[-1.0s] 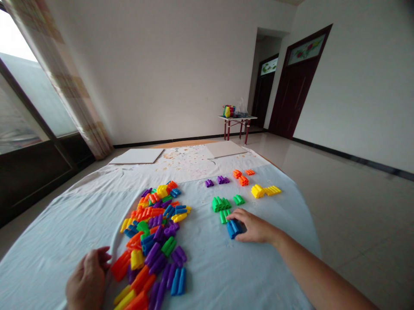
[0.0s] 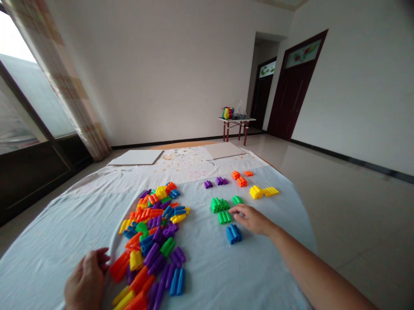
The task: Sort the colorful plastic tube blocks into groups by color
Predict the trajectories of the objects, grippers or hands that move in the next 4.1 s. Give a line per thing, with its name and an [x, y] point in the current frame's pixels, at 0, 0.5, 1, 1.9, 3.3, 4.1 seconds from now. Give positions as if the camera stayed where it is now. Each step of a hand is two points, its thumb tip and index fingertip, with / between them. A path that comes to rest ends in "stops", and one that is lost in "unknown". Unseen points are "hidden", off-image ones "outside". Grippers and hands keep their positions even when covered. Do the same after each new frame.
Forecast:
green tube block: [168, 247] [168, 247] [168, 247] [168, 247] [168, 247] [196, 227]
right hand: [236, 218]/[229, 215] [233, 216]/[227, 216] [247, 202]/[241, 202] [241, 206]/[235, 203] [189, 272]/[187, 252] [202, 228]/[194, 224]

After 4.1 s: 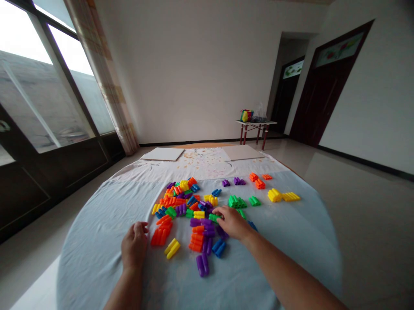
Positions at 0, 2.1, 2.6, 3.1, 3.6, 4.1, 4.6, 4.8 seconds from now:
green tube block: [214, 217] [237, 198] stops
purple tube block: [208, 224] [208, 224] [208, 224] [208, 224] [209, 227] [205, 234] [203, 242] [210, 231]
right hand: [220, 218]/[213, 213] [245, 204]/[241, 197] [248, 203]/[242, 196] [231, 214]/[224, 211] [214, 234]/[206, 222] [208, 236]/[208, 232] [206, 248]/[209, 243] [214, 232]/[218, 231]

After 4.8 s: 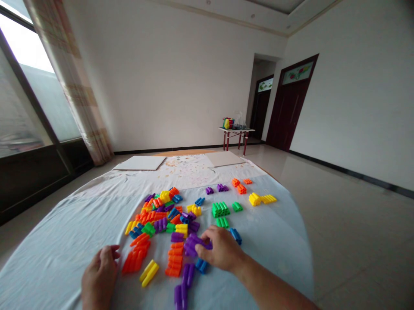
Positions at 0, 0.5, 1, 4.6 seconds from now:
purple tube block: [194, 245] [220, 188] [209, 190] [210, 188]
blue two-tube block: [200, 201] [200, 201] [200, 201] [237, 228]
right hand: [198, 247]/[202, 245] [222, 188]/[226, 195] [209, 188]/[215, 190] [241, 235]/[231, 219]

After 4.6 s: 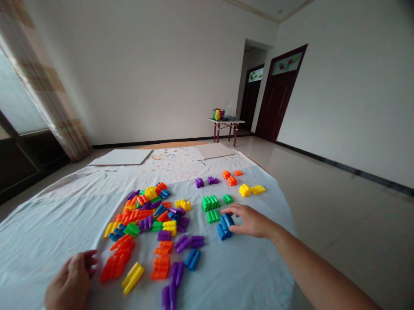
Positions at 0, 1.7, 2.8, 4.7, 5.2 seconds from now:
blue tube block: hidden [172, 217] [166, 228] [160, 232] [160, 232]
right hand: [231, 229]/[221, 214] [206, 260]/[196, 233] [162, 236]/[170, 212] [219, 210]/[210, 192] [215, 205]/[208, 192]

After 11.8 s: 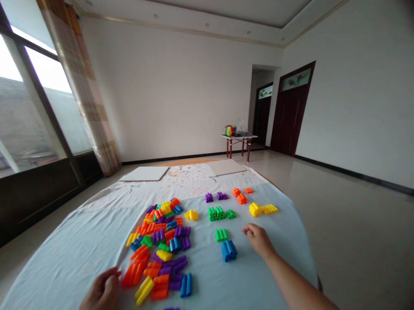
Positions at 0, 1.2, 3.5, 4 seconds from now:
right hand: [249, 232]/[243, 233] [226, 231]/[218, 231] [264, 216]/[265, 208] [267, 208]/[268, 205]

